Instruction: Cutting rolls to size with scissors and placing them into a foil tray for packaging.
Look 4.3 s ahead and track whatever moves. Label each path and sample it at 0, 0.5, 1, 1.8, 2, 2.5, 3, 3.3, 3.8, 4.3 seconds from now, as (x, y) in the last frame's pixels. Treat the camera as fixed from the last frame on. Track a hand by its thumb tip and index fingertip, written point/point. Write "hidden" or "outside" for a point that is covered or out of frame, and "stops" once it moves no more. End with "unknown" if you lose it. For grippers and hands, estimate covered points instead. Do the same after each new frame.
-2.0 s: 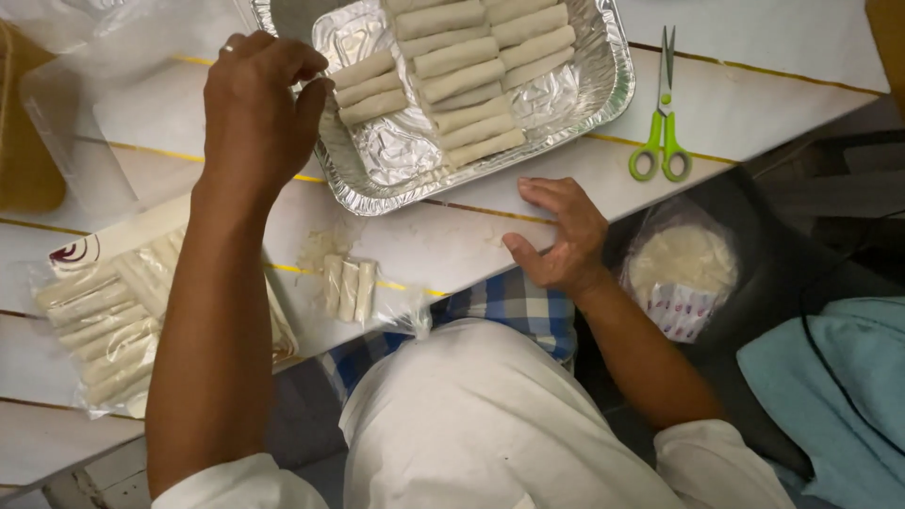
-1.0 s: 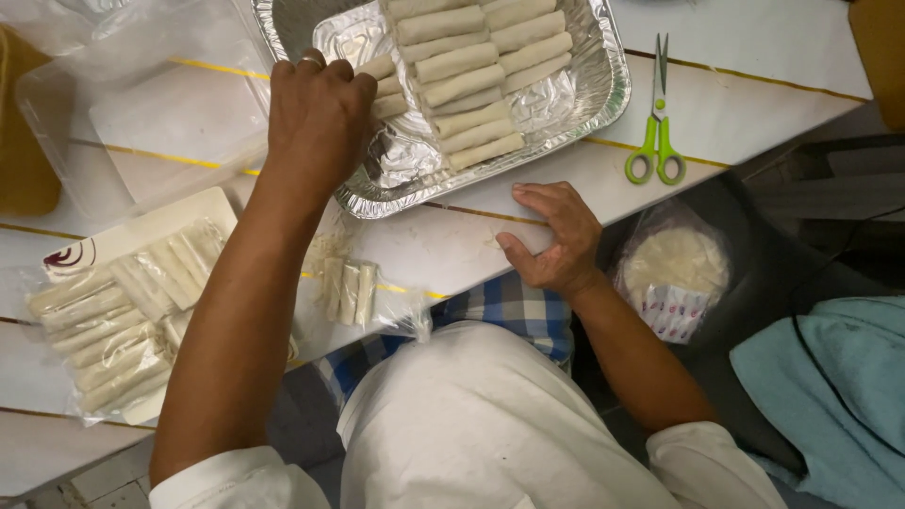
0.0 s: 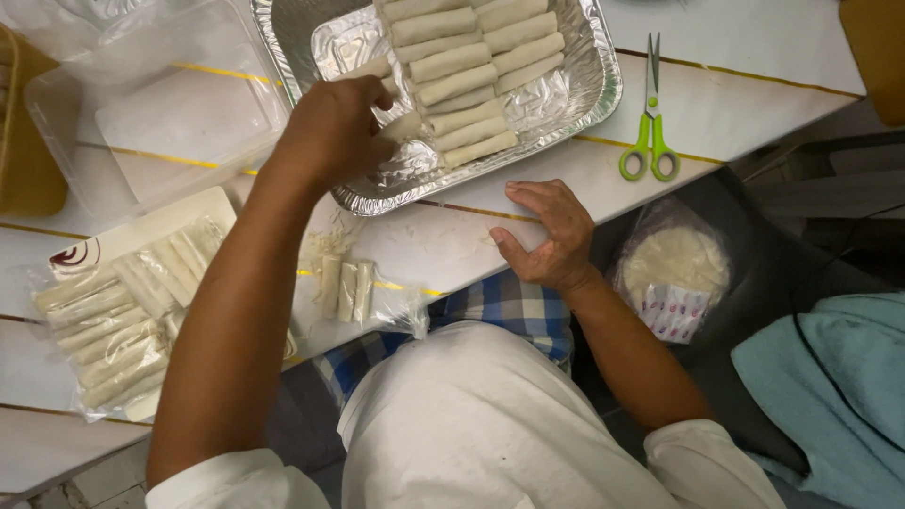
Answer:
white spring roll: (399, 129) (339, 182) (343, 241) (366, 257) (369, 260) (356, 259) (384, 273) (405, 286) (411, 291) (418, 288)
left hand: (377, 148)/(388, 110) (336, 187)/(339, 170) (352, 234)/(352, 211) (396, 247)/(364, 228) (402, 250)/(373, 229) (384, 250)/(364, 233) (414, 259)/(393, 246) (423, 278)/(412, 265) (427, 287)/(417, 278) (432, 285)/(422, 281)
right hand: (494, 226)/(509, 193) (486, 232)/(499, 197) (489, 232)/(500, 202) (585, 195)/(611, 179) (606, 192)/(635, 172) (624, 165)/(646, 165) (495, 271)/(504, 254) (425, 311)/(423, 294) (420, 301)/(416, 291) (423, 292)/(428, 286)

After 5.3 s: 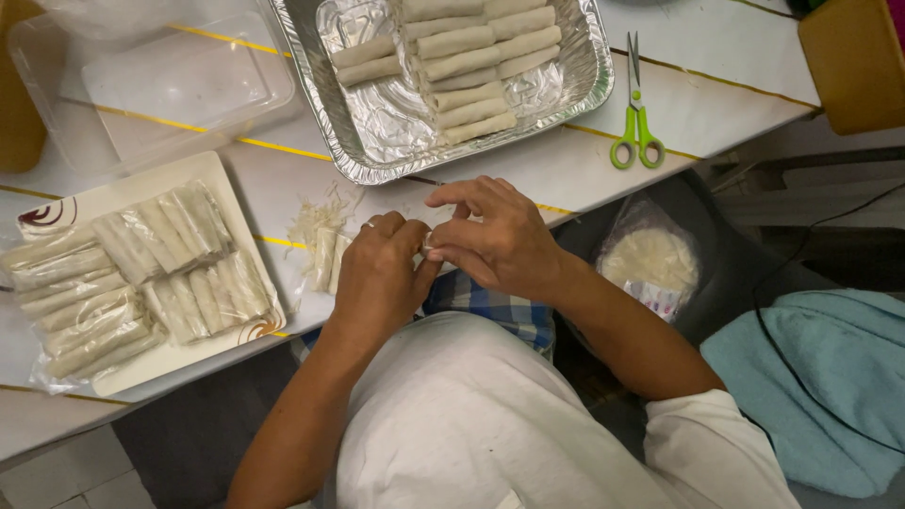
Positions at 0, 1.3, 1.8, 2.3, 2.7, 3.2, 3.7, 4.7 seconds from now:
green-handled scissors: (636, 115) (636, 115) (636, 115) (636, 115) (639, 116) (640, 134) (641, 139) (631, 160)
white spring roll: (428, 243) (419, 79) (412, 73) (412, 73) (412, 73) (412, 73) (412, 73) (417, 79)
left hand: (430, 254)/(427, 242) (370, 93)/(369, 83) (337, 20)/(334, 18) (362, 90)/(364, 68) (373, 102)/(365, 83) (372, 89)/(372, 78) (373, 70)/(365, 62) (380, 93)/(377, 71)
right hand: (431, 249)/(431, 244) (564, 192)/(580, 163) (611, 164)/(622, 152) (622, 141)/(634, 128) (641, 143)/(653, 133) (633, 166)/(656, 159) (636, 171)/(661, 171) (641, 199)/(661, 183)

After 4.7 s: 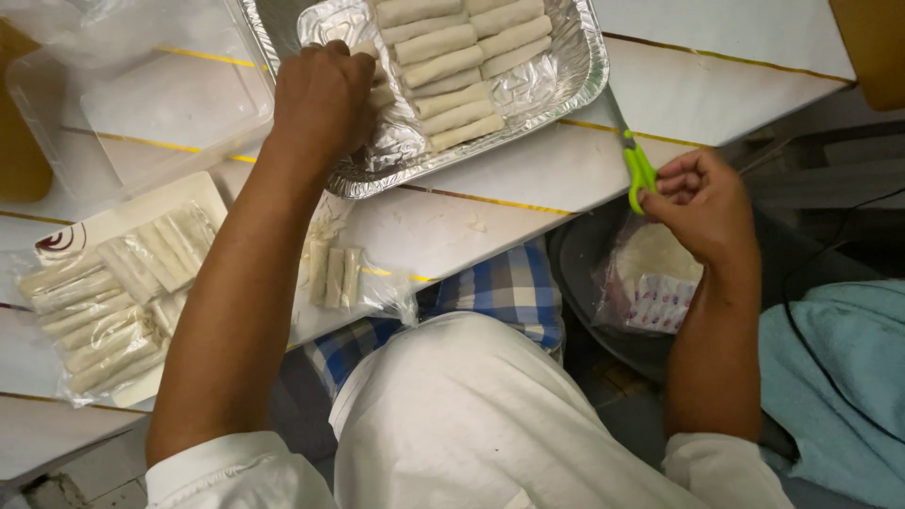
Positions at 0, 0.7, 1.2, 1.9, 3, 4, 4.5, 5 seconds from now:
green-handled scissors: (633, 153) (629, 216) (515, 274) (434, 296) stops
white spring roll: (379, 96) (364, 78) (308, 256) (339, 281) (346, 282) (355, 286) (358, 284) (356, 273)
left hand: (361, 102)/(357, 80) (357, 96)/(349, 87) (325, 222)/(310, 182) (361, 247)/(354, 237) (366, 251)/(357, 243) (378, 255)/(363, 252) (375, 251)/(365, 248) (366, 239)/(364, 241)
right hand: (641, 197)/(663, 180) (612, 263)/(610, 230) (499, 322)/(502, 267) (440, 352)/(434, 297) (443, 357)/(430, 309) (432, 354)/(424, 315) (438, 344)/(432, 312) (437, 356)/(425, 312)

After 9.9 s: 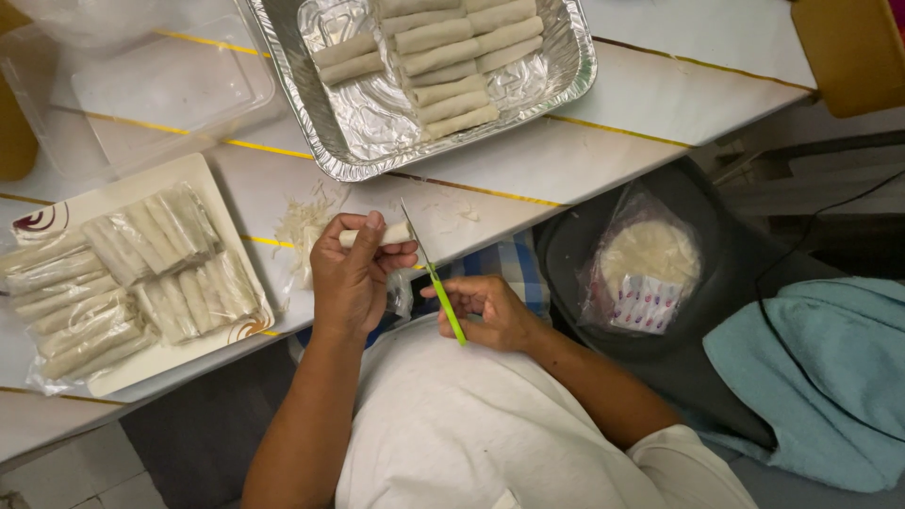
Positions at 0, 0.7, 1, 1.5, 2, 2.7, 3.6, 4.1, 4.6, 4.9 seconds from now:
green-handled scissors: (433, 274) (443, 271) (451, 278) (452, 269) (444, 270) (442, 271) (445, 269) (469, 256) (456, 259) (458, 260)
left hand: (376, 214)/(377, 230) (368, 214)/(371, 232) (366, 218)/(372, 224) (386, 238)/(379, 222) (392, 240)/(379, 222) (396, 248)/(390, 229) (402, 248)/(394, 228) (385, 230)/(391, 221) (399, 236)/(392, 224) (399, 232)/(394, 225)
right hand: (438, 332)/(425, 295) (442, 322)/(437, 291) (452, 332)/(450, 298) (448, 326)/(444, 288) (446, 316)/(451, 267) (451, 311)/(448, 263) (457, 305)/(453, 269) (461, 310)/(456, 271) (453, 315)/(447, 281) (454, 315)/(451, 280)

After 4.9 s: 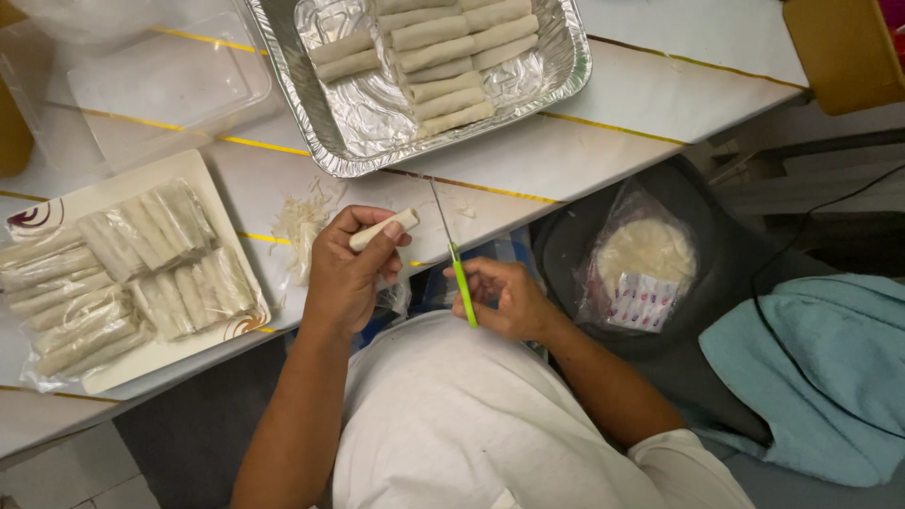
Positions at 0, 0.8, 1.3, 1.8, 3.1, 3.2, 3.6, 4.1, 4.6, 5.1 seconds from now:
green-handled scissors: (455, 254) (605, 128) (582, 126) (574, 126) stops
left hand: (396, 226)/(391, 220) (400, 233)/(403, 230) (396, 223)/(400, 224) (388, 217)/(397, 223) (407, 247)/(403, 231) (407, 245)/(404, 230) (405, 241)/(403, 231) (406, 242)/(403, 234) (392, 224)/(403, 231) (401, 231)/(405, 239)
right hand: (451, 310)/(448, 276) (587, 158)/(625, 156) (588, 160)/(609, 157) (589, 154)/(586, 158) (427, 241)/(422, 228) (427, 241)/(422, 228) (424, 238)/(423, 230) (426, 239)/(423, 232) (428, 251)/(430, 210) (421, 246)/(425, 227)

